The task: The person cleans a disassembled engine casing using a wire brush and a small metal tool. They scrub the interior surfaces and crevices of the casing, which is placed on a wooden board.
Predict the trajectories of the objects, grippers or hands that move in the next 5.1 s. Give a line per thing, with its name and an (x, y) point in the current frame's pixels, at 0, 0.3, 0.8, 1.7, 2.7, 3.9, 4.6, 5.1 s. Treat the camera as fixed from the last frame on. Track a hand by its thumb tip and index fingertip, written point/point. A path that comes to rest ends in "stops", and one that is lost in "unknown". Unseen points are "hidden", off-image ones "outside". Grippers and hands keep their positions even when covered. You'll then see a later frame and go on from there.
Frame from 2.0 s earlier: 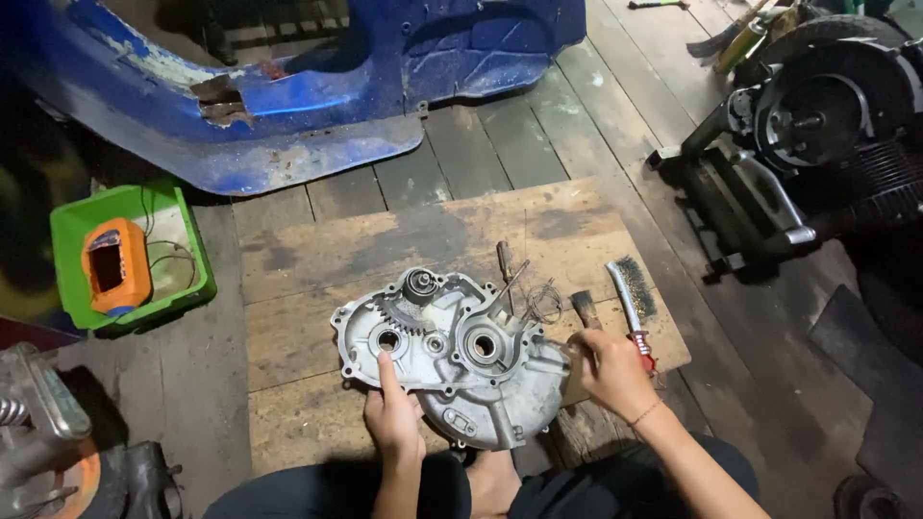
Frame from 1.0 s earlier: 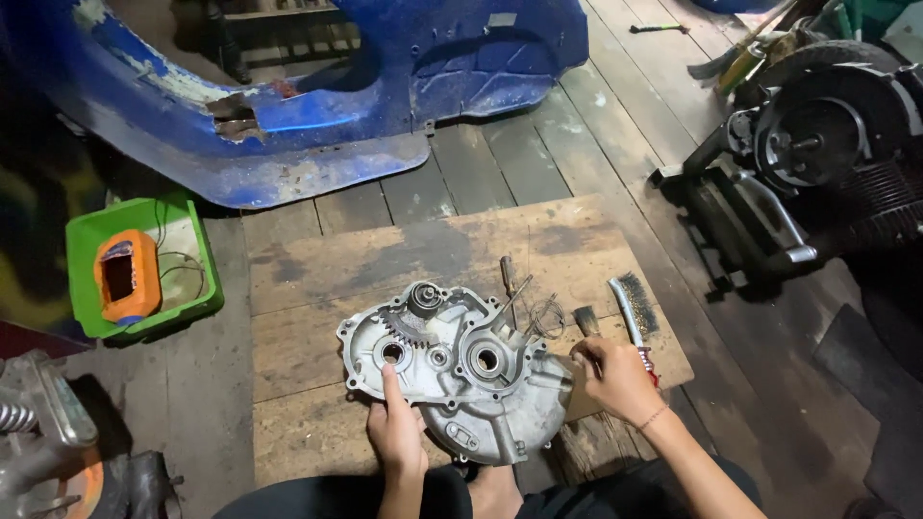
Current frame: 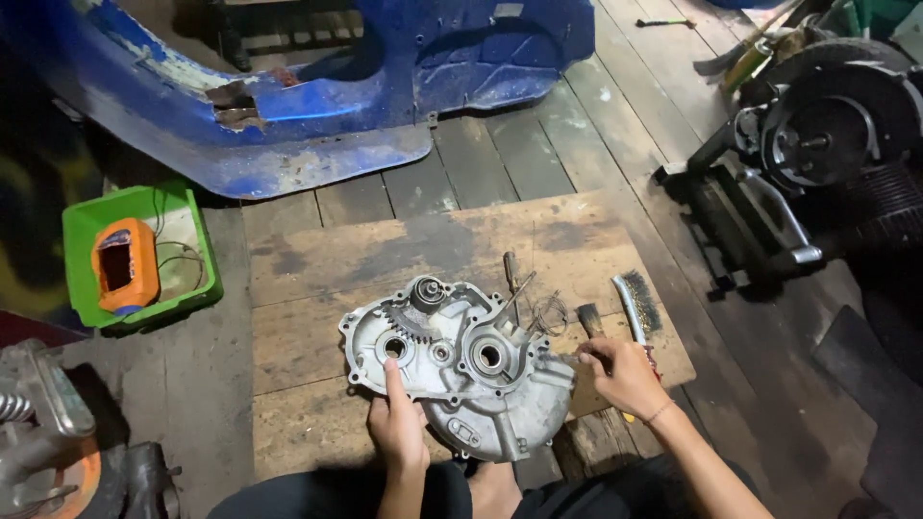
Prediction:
thin metal scraping tool: (571, 355) (574, 355) (572, 357) (568, 374) (569, 368) (570, 372) (575, 366) (567, 373)
right hand: (590, 361)/(579, 350) (586, 359)/(584, 365) (584, 361)/(580, 368) (580, 380)/(572, 370) (583, 374)/(577, 365) (582, 377)/(576, 371) (588, 376)/(582, 364) (583, 381)/(574, 373)

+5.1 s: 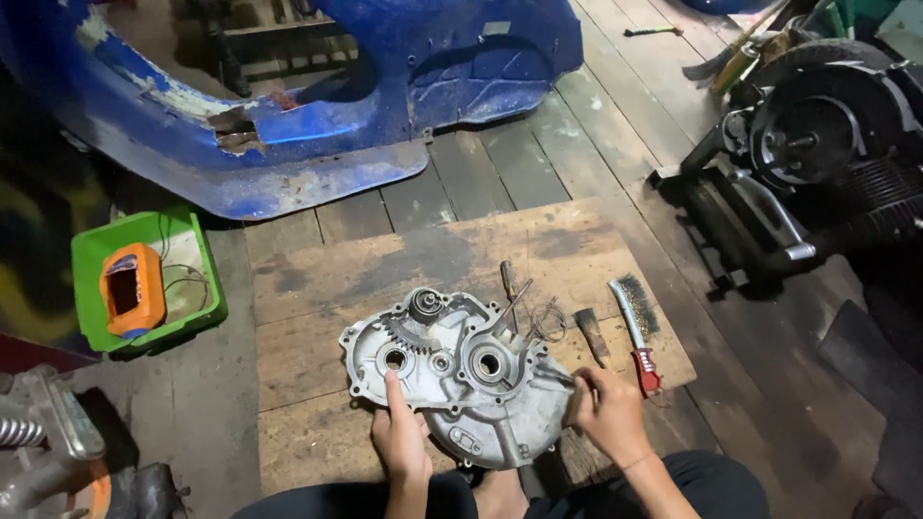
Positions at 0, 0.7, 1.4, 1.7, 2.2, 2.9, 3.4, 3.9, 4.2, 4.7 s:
thin metal scraping tool: (565, 378) (581, 365) (569, 371) (570, 368) (576, 364) (568, 377) (574, 370) (570, 377) (569, 378) (575, 365)
left hand: (388, 374)/(409, 397) (387, 376)/(405, 386) (389, 375)/(412, 397) (389, 374)/(405, 413) (387, 377)/(415, 416) (389, 372)/(415, 415) (388, 371)/(415, 412) (389, 372)/(406, 421) (389, 373)/(413, 408) (388, 373)/(418, 399)
right hand: (581, 385)/(572, 377) (591, 369)/(583, 362) (585, 383)/(577, 369) (582, 381)/(573, 367) (596, 382)/(588, 371) (586, 391)/(577, 379) (589, 382)/(584, 377) (580, 381)/(573, 379) (581, 380)/(576, 382) (587, 370)/(582, 369)

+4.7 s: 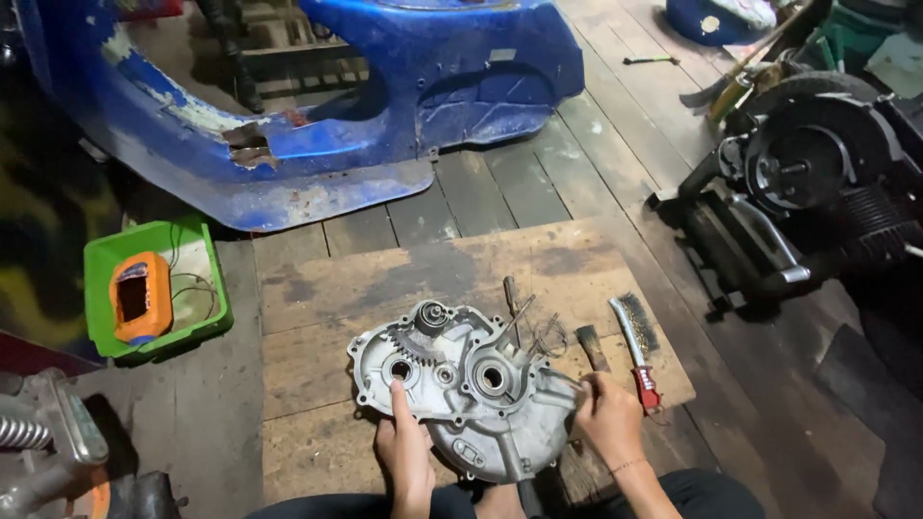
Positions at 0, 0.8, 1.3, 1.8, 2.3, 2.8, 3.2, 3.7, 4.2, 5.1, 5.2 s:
thin metal scraping tool: (575, 382) (574, 389) (583, 377) (583, 397) stops
paintbrush with yellow wooden handle: (598, 360) (598, 360) (598, 360) (598, 360) (595, 390) (581, 406) (593, 390) (588, 392) (587, 391) (605, 380) (609, 372)
left hand: (393, 385)/(422, 411) (394, 385)/(418, 406) (393, 386)/(412, 404) (393, 386)/(411, 421) (393, 384)/(398, 435) (393, 385)/(404, 431) (392, 385)/(417, 419) stops
right hand: (587, 388)/(583, 386) (590, 395)/(582, 392) (596, 387)/(594, 382) (605, 405)/(619, 391) (627, 419)/(635, 415) (612, 427)/(612, 426) (622, 402)/(623, 391) (630, 414)/(620, 408) (621, 410)/(617, 407) (637, 406)/(626, 399) (636, 393)/(638, 399)

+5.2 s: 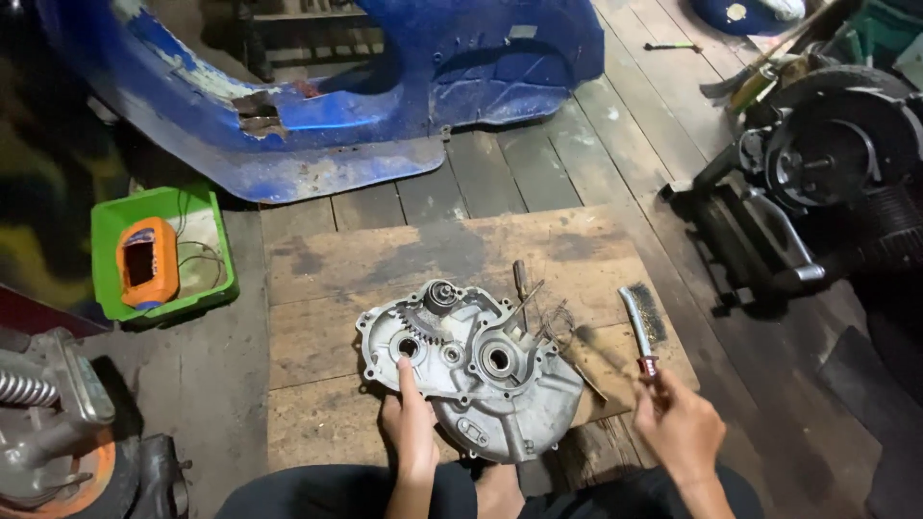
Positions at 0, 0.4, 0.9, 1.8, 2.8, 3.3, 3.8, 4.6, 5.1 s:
thin metal scraping tool: (591, 383) (591, 383) (591, 383) (591, 383) (591, 383) (585, 375) (588, 373) (581, 402) (573, 410)
paintbrush with yellow wooden handle: (617, 360) (591, 385) (623, 365) (593, 392) (608, 339) stops
left hand: (401, 361)/(422, 399) (401, 361)/(418, 405) (401, 363)/(410, 409) (400, 362)/(407, 402) (398, 364)/(413, 384) (399, 364)/(396, 384) (397, 360)/(410, 371) (401, 362)/(410, 379) (401, 362)/(398, 385)
right hand: (643, 383)/(644, 389) (613, 406)/(614, 408) (643, 388)/(649, 380) (614, 403)/(620, 417) (626, 370)/(622, 354) (592, 383)/(590, 373) (583, 385)/(589, 386) (557, 409)/(567, 420) (549, 426)/(565, 436)

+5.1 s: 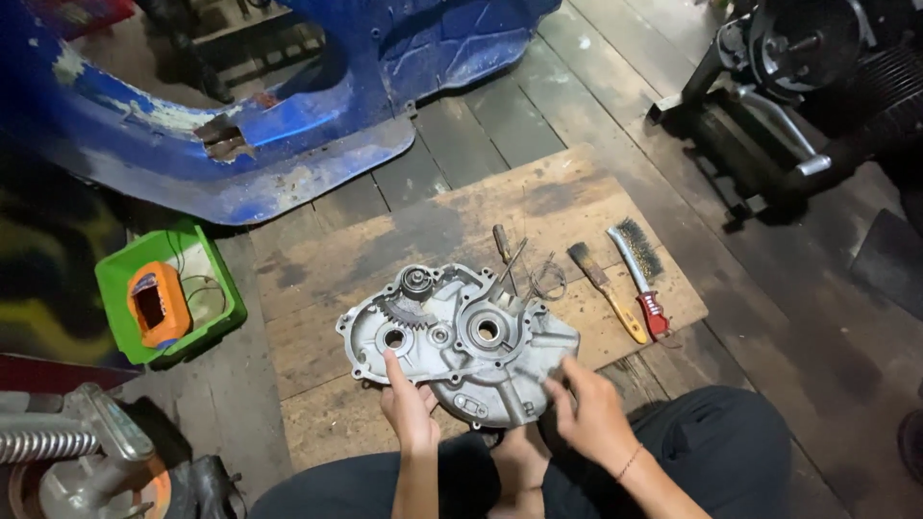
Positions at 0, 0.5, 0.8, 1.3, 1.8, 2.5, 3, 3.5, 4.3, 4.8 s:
thin metal scraping tool: (554, 368) (548, 378) (545, 371) (548, 365) (546, 387) (538, 389) (534, 387) (558, 397) (539, 414) (537, 419)
left hand: (387, 354)/(397, 376) (388, 355)/(403, 368) (388, 356)/(398, 372) (386, 354)/(400, 368) (384, 354)/(397, 389) (387, 353)/(401, 383) (390, 354)/(409, 360) (387, 354)/(398, 392) (387, 358)/(400, 387) (387, 357)/(402, 371)
right hand: (550, 385)/(566, 392) (544, 389)/(562, 397) (542, 381)/(558, 387) (541, 376)/(559, 384) (548, 406)/(559, 406) (558, 391)/(569, 394) (548, 382)/(547, 392) (576, 396)/(576, 402) (574, 412)/(556, 418) (563, 430)/(550, 430)

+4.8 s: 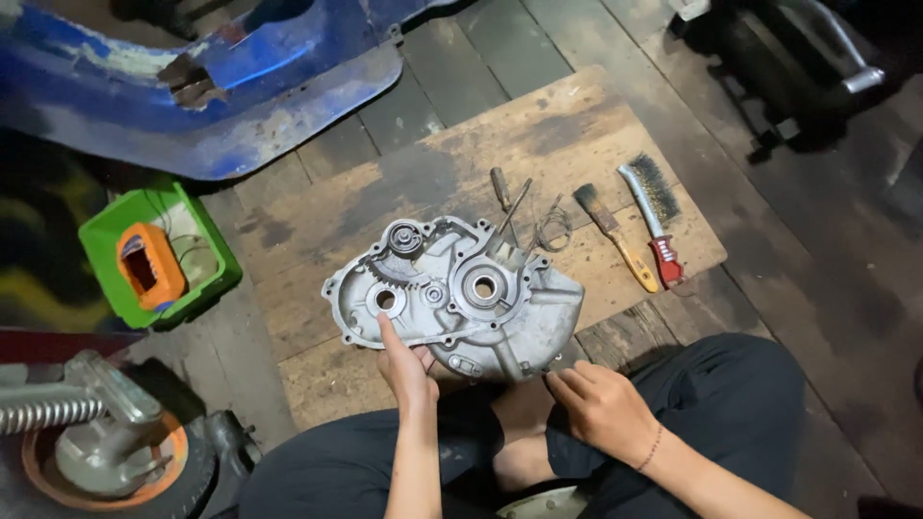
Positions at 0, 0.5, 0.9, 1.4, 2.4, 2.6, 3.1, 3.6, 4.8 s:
thin metal scraping tool: (539, 373) (550, 367) (546, 369) (548, 372) (575, 361) (550, 368) (549, 368) (572, 367) (552, 368)
left hand: (379, 317)/(398, 328) (383, 321)/(411, 332) (386, 320)/(415, 334) (390, 322)/(412, 329) (387, 320)/(413, 342) (388, 319)/(403, 355) (387, 320)/(400, 363) (388, 318)/(411, 346) (389, 320)/(416, 334)
right hand: (567, 384)/(553, 384) (578, 373)/(562, 366) (570, 372)/(560, 370) (571, 373)/(562, 367) (607, 364)/(597, 364) (582, 369)/(562, 364) (580, 371)/(562, 363) (598, 367)/(589, 363) (584, 372)/(564, 365)

